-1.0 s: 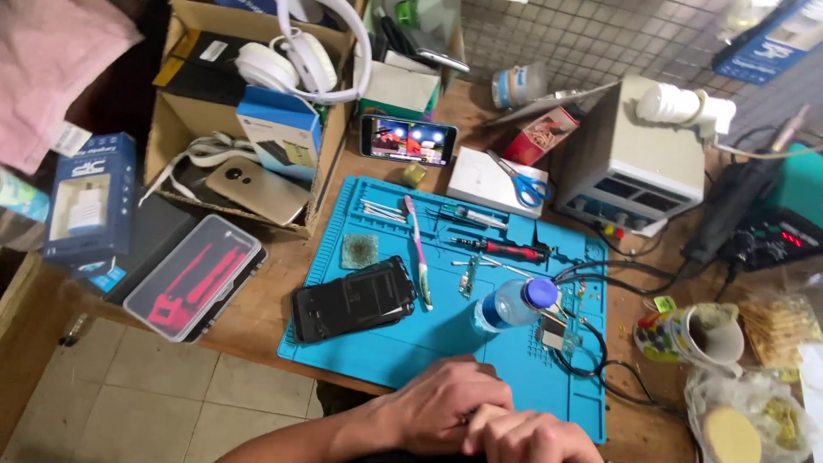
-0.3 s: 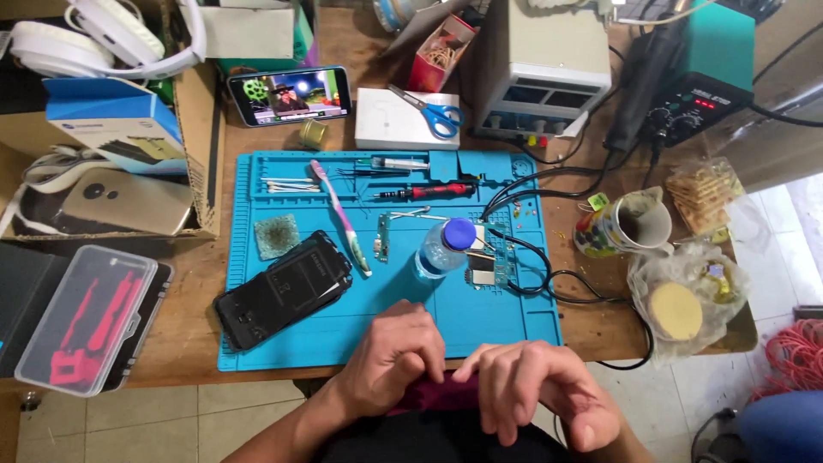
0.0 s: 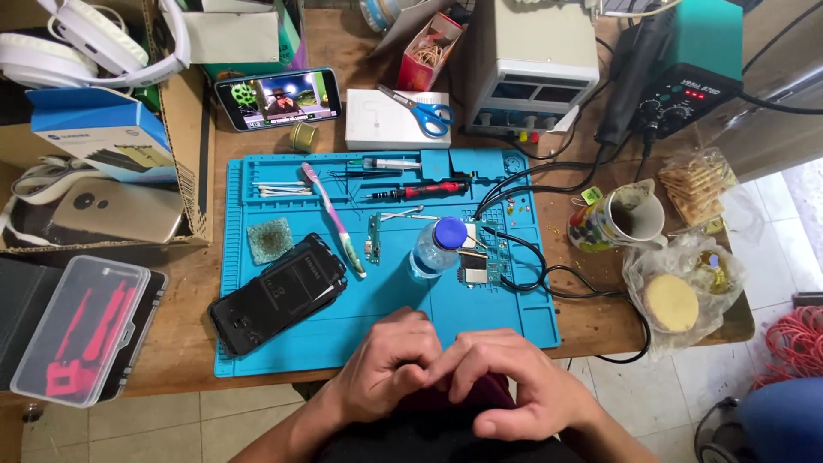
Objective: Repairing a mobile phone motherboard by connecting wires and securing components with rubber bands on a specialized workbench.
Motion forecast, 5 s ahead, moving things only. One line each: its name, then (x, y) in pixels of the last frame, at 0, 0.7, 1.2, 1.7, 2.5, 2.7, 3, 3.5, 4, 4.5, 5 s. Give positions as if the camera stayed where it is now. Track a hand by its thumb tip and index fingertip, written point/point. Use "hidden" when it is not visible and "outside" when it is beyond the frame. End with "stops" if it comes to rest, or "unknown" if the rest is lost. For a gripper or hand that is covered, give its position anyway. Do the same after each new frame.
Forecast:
crumpled clear plastic wrapper: (691, 277) (691, 277) (691, 277) (691, 277) (691, 277) (691, 277) (691, 277) (698, 275) (705, 273) (708, 271) (701, 267)
left hand: (417, 375)/(430, 386) (372, 340)/(419, 390) (428, 371)/(438, 426) (438, 360)/(456, 374) (470, 369)/(477, 370) (487, 368)/(490, 369) (503, 368)/(506, 371) (507, 360)/(509, 367) (507, 359)/(508, 365) (508, 358)/(512, 365) (360, 365)/(355, 349)
right hand: (476, 424)/(458, 400) (575, 410)/(494, 417) (531, 398)/(489, 395) (611, 414)/(534, 417) (604, 383)/(583, 370) (633, 349)/(628, 355) (767, 315)/(767, 318) (760, 274)/(758, 276) (755, 285)/(758, 285) (751, 289)/(745, 288) (733, 271)/(740, 272)

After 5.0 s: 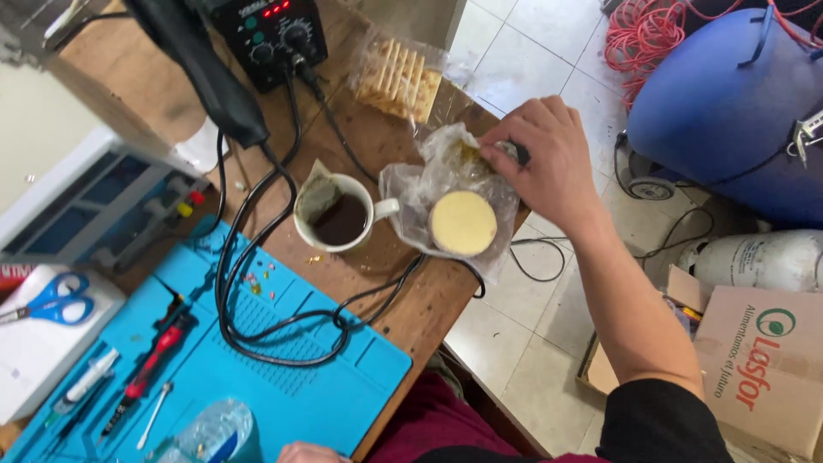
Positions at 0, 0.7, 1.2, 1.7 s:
left hand: (329, 458)/(308, 460) (366, 448)/(371, 453) outside/(367, 450) (359, 453)/(375, 455)
right hand: (481, 150)/(487, 145) (479, 216)/(495, 172) (461, 263)/(469, 187) (476, 252)/(486, 181)

